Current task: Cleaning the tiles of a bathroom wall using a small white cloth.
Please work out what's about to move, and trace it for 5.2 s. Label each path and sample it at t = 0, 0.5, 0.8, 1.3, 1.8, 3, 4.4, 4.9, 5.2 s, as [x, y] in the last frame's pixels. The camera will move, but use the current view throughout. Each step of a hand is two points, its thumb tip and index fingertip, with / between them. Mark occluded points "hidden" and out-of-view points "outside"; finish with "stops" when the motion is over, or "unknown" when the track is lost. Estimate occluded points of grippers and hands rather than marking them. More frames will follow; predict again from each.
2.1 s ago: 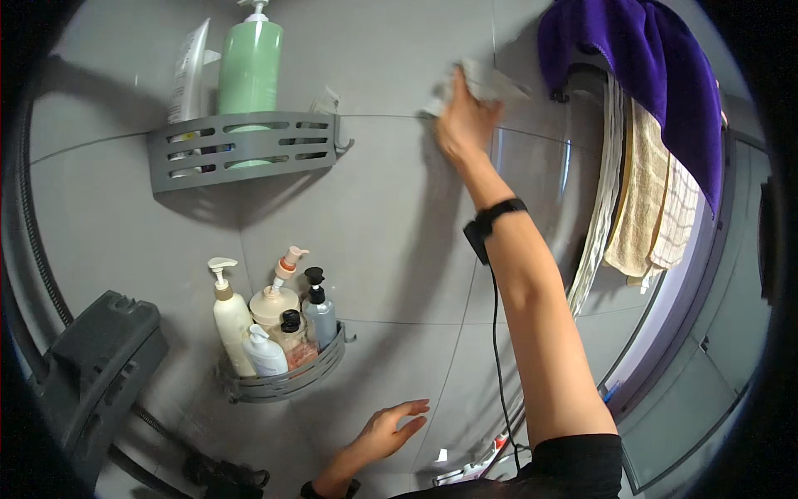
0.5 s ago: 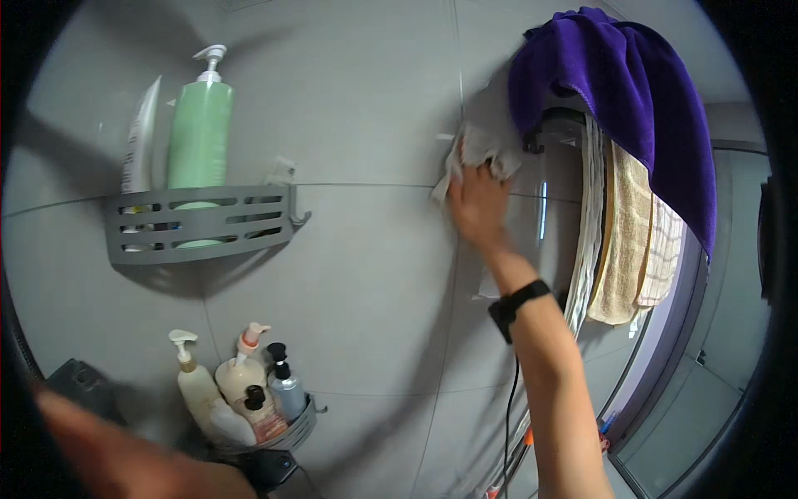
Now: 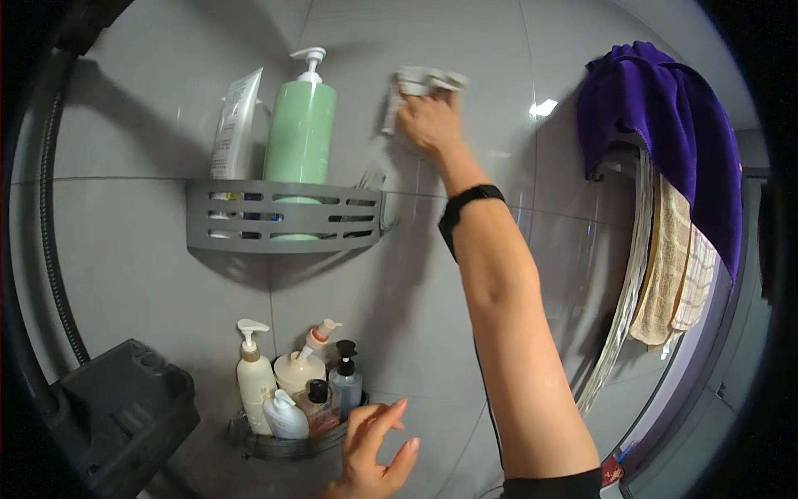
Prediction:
small white cloth: [420, 92] [543, 146] [568, 277] [598, 234] [521, 403] [554, 343] [468, 307] [502, 376] [532, 335]
left hand: [411, 438]/[403, 403] [446, 428]/[445, 396] [444, 362]/[431, 331] [446, 315]/[423, 284] [450, 314]/[428, 283] [438, 448]/[444, 439] [498, 311]/[493, 277] [514, 383]/[535, 359] [551, 327]/[563, 300]
right hand: [412, 109]/[419, 88] [527, 155]/[538, 133] [540, 298]/[568, 259] [578, 239]/[607, 212] [493, 411]/[524, 388] [527, 345]/[563, 323] [571, 449]/[568, 437] outside/[617, 486] outside/[632, 488]

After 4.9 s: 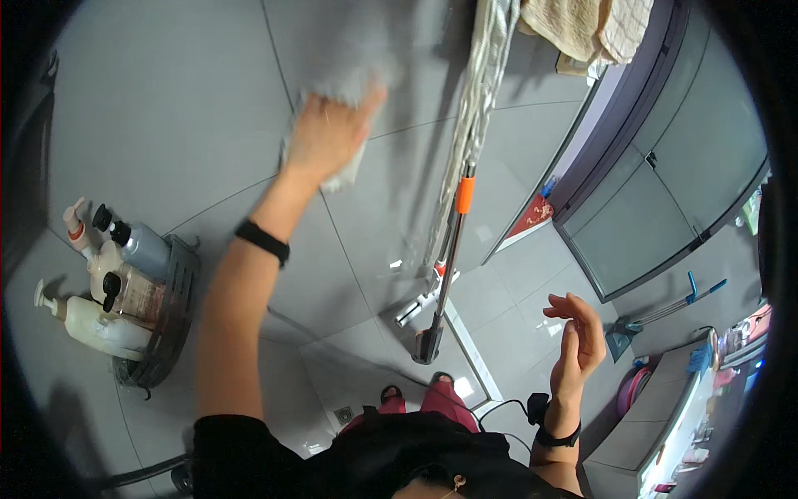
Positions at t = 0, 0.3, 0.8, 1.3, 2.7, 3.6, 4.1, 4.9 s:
small white cloth: [334, 122] [347, 49] [370, 212] [370, 98] [196, 73] [358, 226] [410, 224] [259, 297]
left hand: [359, 126]/[376, 84] [382, 31]/outside [399, 202]/[402, 189] [400, 100]/[397, 80] [181, 6]/outside [372, 238]/[376, 214] [417, 233]/[429, 221] [246, 272]/[233, 291]
right hand: [569, 323]/[568, 295] [587, 311]/[586, 288] [611, 294]/[611, 278] [610, 271]/[609, 253] [546, 266]/[540, 250] [534, 286]/[527, 273] [535, 305]/[530, 294] [508, 302]/[499, 292]

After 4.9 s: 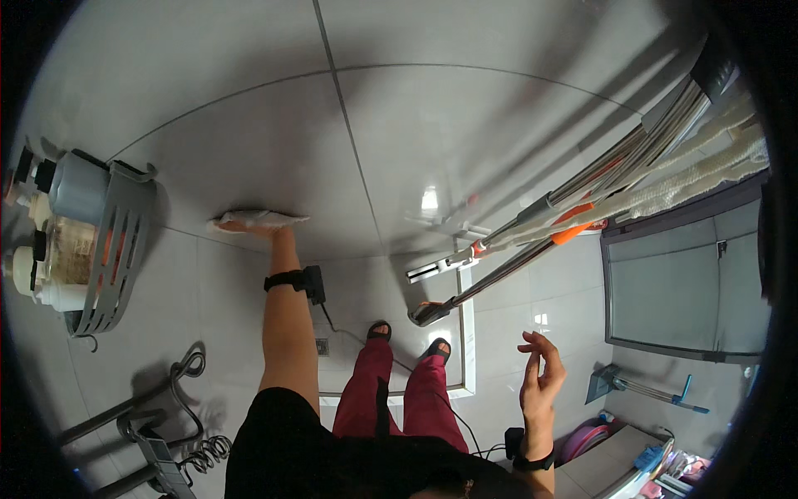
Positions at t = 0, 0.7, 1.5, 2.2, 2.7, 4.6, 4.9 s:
small white cloth: [257, 218] [449, 220] [285, 206] outside outside [659, 335] [621, 286]
left hand: [247, 187]/[230, 205] [473, 206]/[455, 195] [293, 163]/[260, 169] unknown
right hand: [536, 350]/[533, 334] [548, 379]/[549, 366] [551, 375]/[551, 360] [568, 348]/[573, 333] [572, 352]/[577, 337] [610, 429]/[665, 318] [650, 295]/[651, 264]

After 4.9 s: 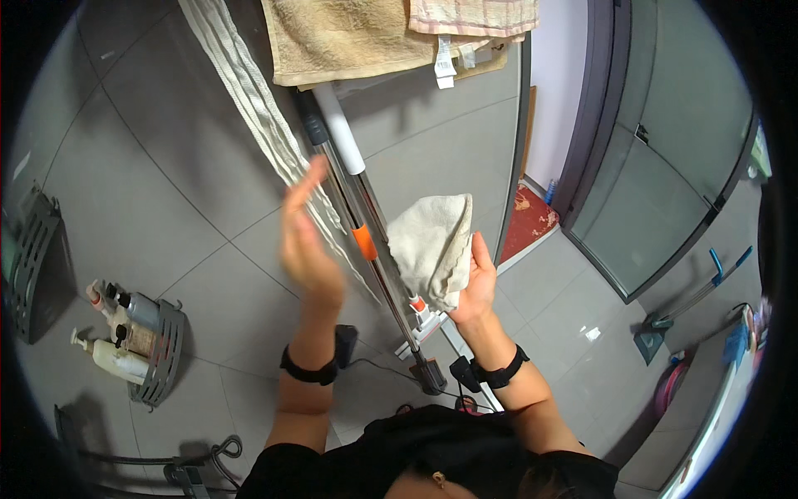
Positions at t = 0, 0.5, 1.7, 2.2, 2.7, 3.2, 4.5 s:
small white cloth: [434, 247] [416, 150] [437, 109] [394, 105] [498, 88] [492, 192] [418, 148]
left hand: [297, 213]/[317, 168] [209, 183]/[180, 168] [207, 178]/[168, 165] [201, 180]/[162, 168] [184, 189]/[147, 189] [195, 165]/[156, 156] [182, 194]/[172, 188]
right hand: [479, 234]/[440, 218] [395, 173]/[396, 157] [411, 125]/[419, 104] [337, 112]/[338, 97] [479, 92]/[492, 75] [485, 184]/[494, 183] [394, 161]/[414, 137]

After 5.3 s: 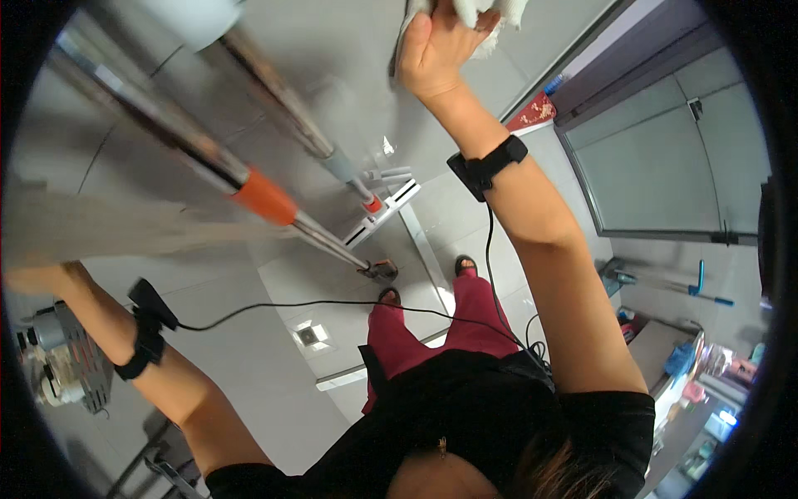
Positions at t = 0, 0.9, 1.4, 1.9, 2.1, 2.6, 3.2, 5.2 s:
small white cloth: [468, 15] [406, 68] [521, 74] [354, 95] [467, 55] [480, 72] [485, 63] [370, 152]
right hand: [410, 20]/outside [384, 101]/[393, 84] [491, 67]/[513, 51] [350, 120]/[345, 98] [433, 73]/[443, 52] [453, 75]/[472, 62] [463, 52]/[496, 28] [364, 172]/[357, 168]

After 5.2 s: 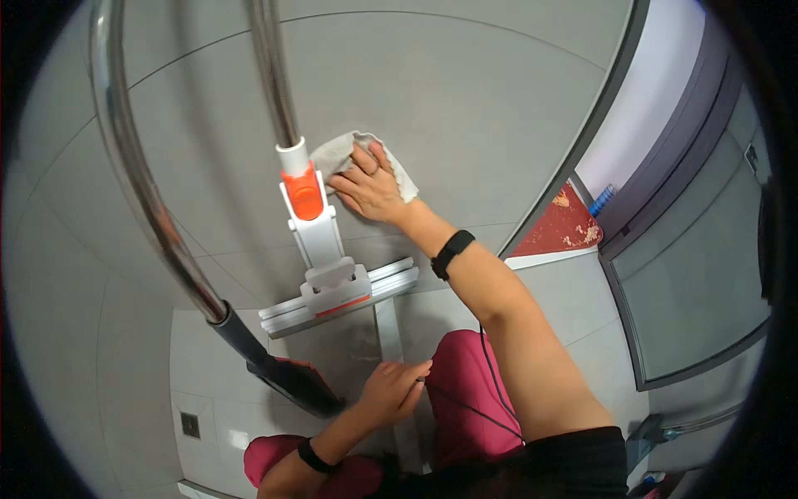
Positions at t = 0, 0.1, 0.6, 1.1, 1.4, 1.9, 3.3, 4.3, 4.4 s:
small white cloth: [362, 160] [381, 158] [517, 182] [485, 112] [542, 126] [472, 204] [468, 261] [434, 220] [414, 197]
left hand: [421, 383]/[431, 362] [416, 388]/[427, 365] [410, 398]/[419, 373] [412, 384]/[422, 361] [422, 393]/[434, 367] [420, 415]/[431, 388] [430, 414]/[442, 387] [334, 450]/[319, 430] [194, 487]/[140, 464]
right hand: [341, 191]/[333, 178] [371, 187]/[365, 170] [504, 177]/[531, 172] [428, 116]/[471, 88] [514, 127]/[544, 102] [432, 217]/[445, 197] [472, 245]/[488, 256] [436, 238]/[430, 230] [415, 222]/[409, 214]

